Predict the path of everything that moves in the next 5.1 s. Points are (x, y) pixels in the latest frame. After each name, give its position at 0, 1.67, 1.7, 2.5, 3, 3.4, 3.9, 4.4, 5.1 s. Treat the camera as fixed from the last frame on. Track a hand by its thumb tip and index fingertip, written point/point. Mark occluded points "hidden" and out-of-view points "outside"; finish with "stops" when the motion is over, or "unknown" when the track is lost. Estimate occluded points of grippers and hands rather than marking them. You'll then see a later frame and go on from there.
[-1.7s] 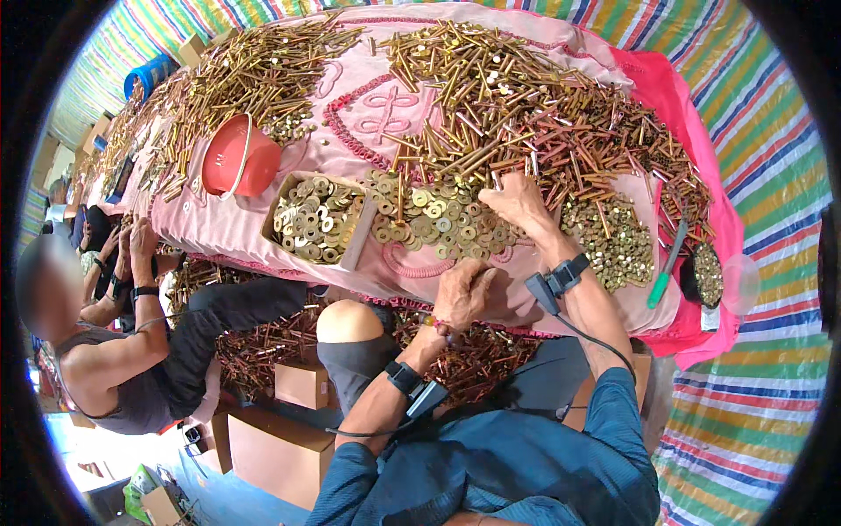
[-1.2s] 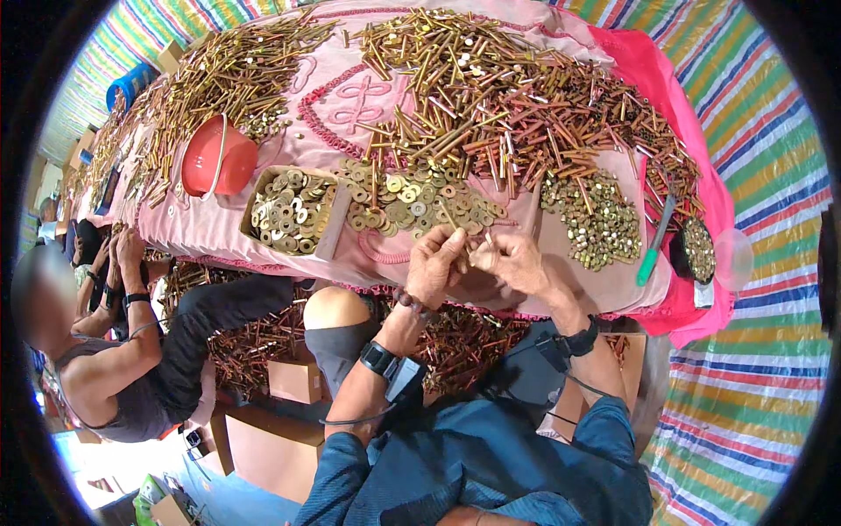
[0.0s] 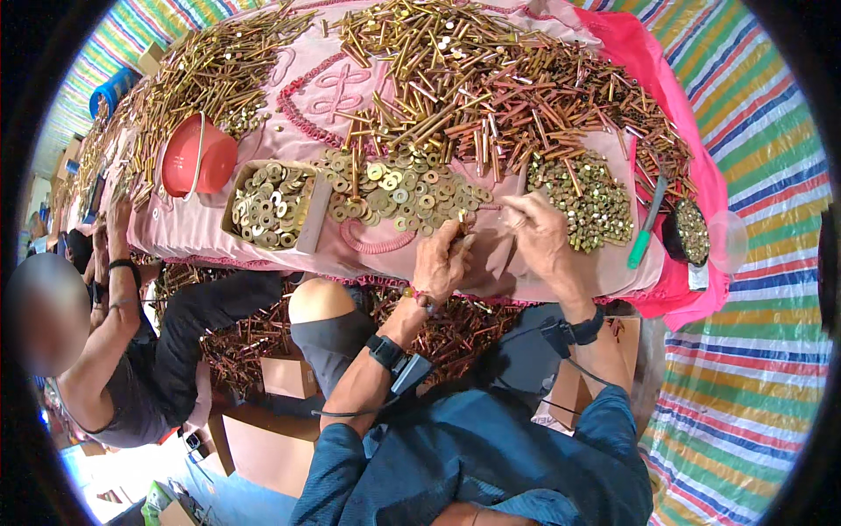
brass-colored threaded bolt: (463, 225) (443, 221) (445, 221) (440, 216) (442, 211) (446, 209) (463, 238) (464, 234) (480, 231)
left hand: (467, 237)/(471, 224) (433, 216)/(442, 214) (436, 219)/(444, 217) (443, 220)/(452, 219) (444, 210)/(452, 197) (446, 205)/(453, 191) (466, 243)/(467, 236) (470, 242)/(471, 232) (482, 241)/(483, 232)
right hand: (507, 213)/(506, 199) (489, 221)/(473, 223) (490, 220)/(473, 222) (475, 235)/(476, 227) (465, 242)/(469, 230) (460, 243)/(462, 233) (525, 212)/(524, 206) (533, 194)/(540, 196) (494, 225)/(491, 214)

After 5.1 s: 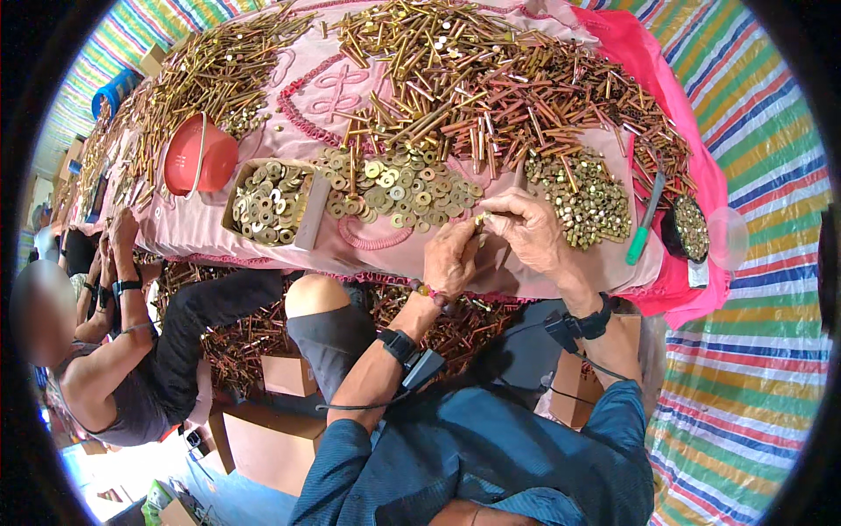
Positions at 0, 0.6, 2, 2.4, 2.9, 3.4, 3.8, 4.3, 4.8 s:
brass-colored threaded bolt: (476, 227) (472, 227) (484, 248) hidden hidden hidden hidden hidden hidden
small brass hex nut: (484, 217) (477, 220) (492, 241) hidden hidden hidden hidden hidden hidden
brass-colored threaded bolt: hidden hidden hidden hidden (453, 129) (455, 218) (463, 214) stops
left hand: (477, 237)/(478, 228) (477, 242)/(478, 232) (483, 254)/(481, 242) (461, 261)/(456, 254) (449, 245)/(448, 240) (454, 231)/(458, 214) (469, 225)/(469, 215) (466, 223)/(464, 217) (469, 227)/(467, 223)
right hand: (488, 220)/(485, 210) (483, 222)/(488, 212) (487, 202)/(496, 206) (454, 158)/(442, 153) (458, 142)/(449, 137) (463, 213)/(462, 202) (484, 196)/(483, 187) (492, 182)/(493, 189) (488, 187)/(484, 198)

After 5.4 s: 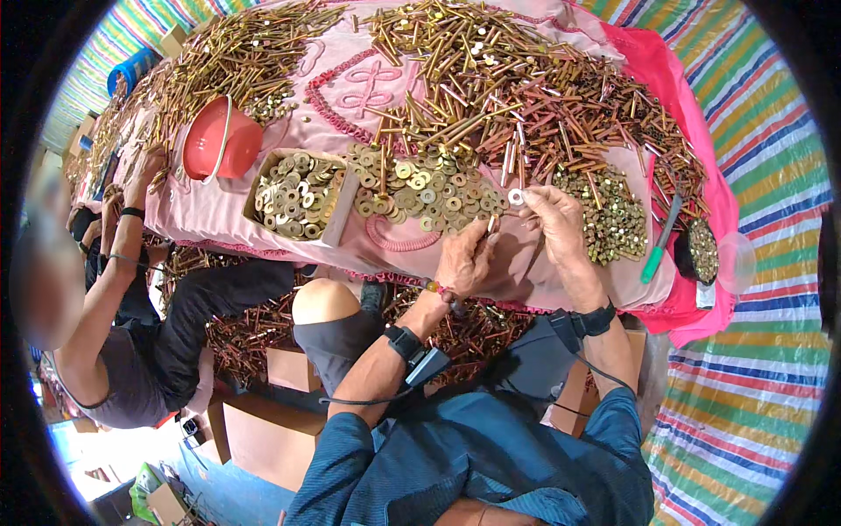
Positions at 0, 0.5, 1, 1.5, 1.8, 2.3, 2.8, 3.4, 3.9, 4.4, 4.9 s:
flat brass washer: (516, 197) (496, 222) hidden hidden hidden hidden hidden hidden hidden hidden hidden
brass-colored metal sleeve: hidden hidden (520, 168) (510, 197) (505, 207) hidden hidden hidden hidden hidden hidden
right hand: (527, 193)/(521, 197) (508, 213)/(503, 221) (515, 174)/(527, 180) (504, 208)/(508, 204) (500, 218)/(508, 211) (505, 243)/(503, 237) (557, 207)/(561, 202) (516, 223)/(509, 211) (506, 224)/(500, 205) (507, 225)/(503, 205) (508, 227)/(496, 207)

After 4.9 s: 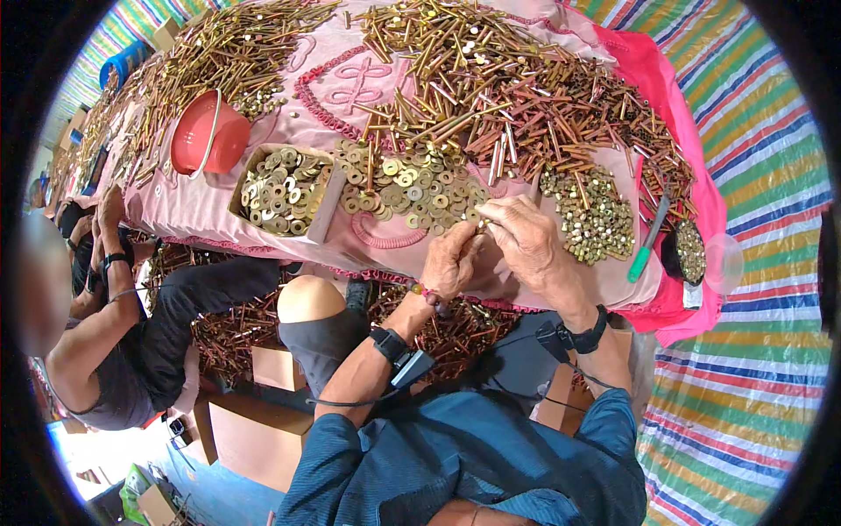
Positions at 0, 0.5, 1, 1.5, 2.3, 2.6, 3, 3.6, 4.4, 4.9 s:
brass-colored threaded bolt: (478, 230) (478, 232) (485, 228) (484, 230) (485, 232) (485, 233) (478, 233) (492, 257) hidden hidden
small brass hex nut: (482, 225) (482, 226) (487, 223) (485, 228) (488, 229) (492, 228) (482, 229) (501, 256) hidden hidden
left hand: (480, 238)/(479, 227) (479, 240)/(479, 228) (485, 239)/(489, 226) (483, 243)/(487, 227) (483, 248)/(488, 229) (475, 250)/(486, 227) (466, 256)/(480, 230) (493, 266)/(488, 256) (479, 247)/(477, 244) (477, 240)/(477, 239)
right hand: (496, 225)/(486, 205) (493, 229)/(485, 214) (500, 225)/(495, 214) (494, 229)/(493, 217) (496, 231)/(496, 222) (491, 233)/(500, 220) (477, 236)/(491, 225) (506, 189)/(506, 186) (508, 192)/(508, 192) (490, 208)/(495, 197)

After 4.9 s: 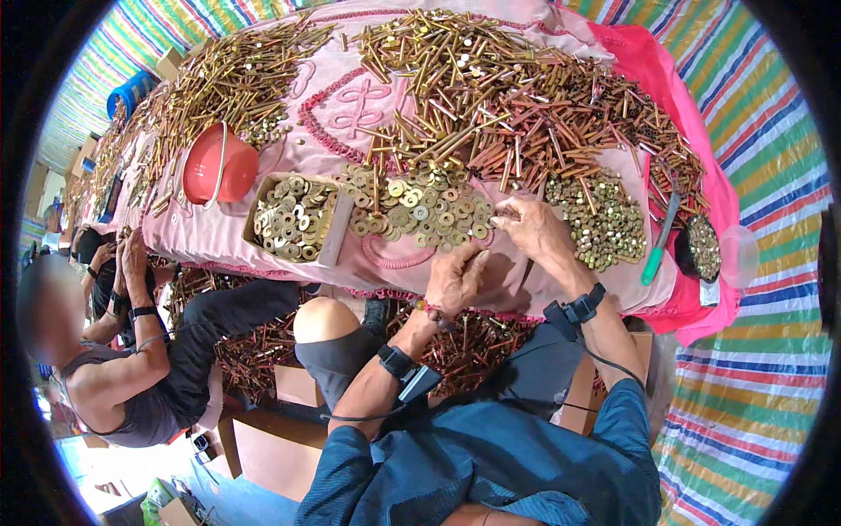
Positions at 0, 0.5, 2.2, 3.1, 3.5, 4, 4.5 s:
brass-colored threaded bolt: hidden (462, 173) (481, 239) (481, 231) (476, 235) stops
flat brass washer: hidden hidden hidden (494, 218) (478, 231) stops
left hand: (485, 254)/(485, 253) (456, 195)/(447, 197) (480, 256)/(486, 238) (486, 259)/(481, 227) (482, 244)/(482, 225) (487, 248)/(488, 236) (490, 248)/(490, 238)
right hand: (497, 221)/(502, 209) (495, 219)/(497, 206) (499, 223)/(497, 233) (486, 228)/(489, 215) (489, 249)/(486, 238) (549, 197)/(562, 205) (542, 201)/(549, 195)

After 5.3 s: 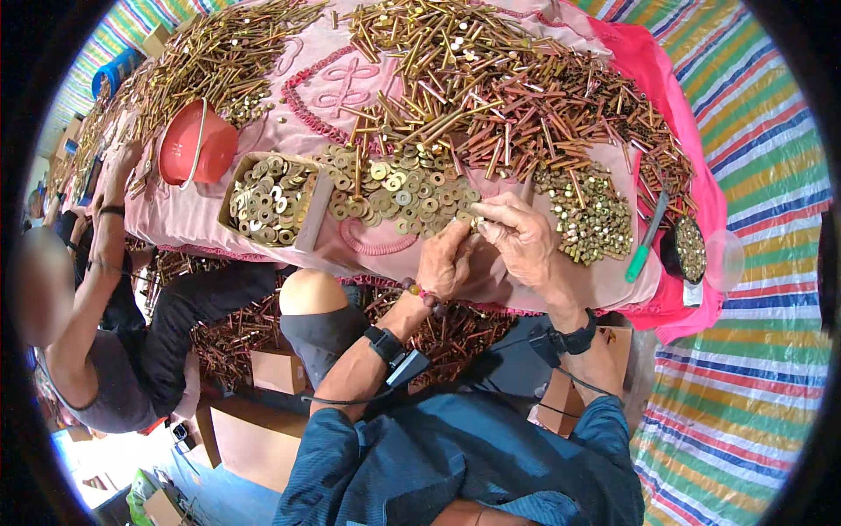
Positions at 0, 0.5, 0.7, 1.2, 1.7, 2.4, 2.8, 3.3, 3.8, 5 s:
brass-colored threaded bolt: hidden hidden hidden hidden hidden (421, 153) (463, 178) (426, 215) (452, 225) (463, 223)
left hand: (471, 241)/(472, 229) (466, 247)/(477, 231) (464, 248)/(473, 231) (466, 245)/(472, 230) (478, 256)/(476, 251) (471, 254)/(471, 249) (456, 240)/(458, 231) (437, 220)/(446, 225) (458, 234)/(463, 227) (468, 236)/(463, 211)
right hand: (487, 226)/(476, 207) (478, 229)/(479, 212) (467, 234)/(477, 219) (471, 234)/(480, 221) (457, 168)/(479, 176) (454, 154)/(431, 143) (470, 189)/(470, 174) (485, 209)/(479, 196) (482, 200)/(481, 189) (477, 190)/(487, 195)

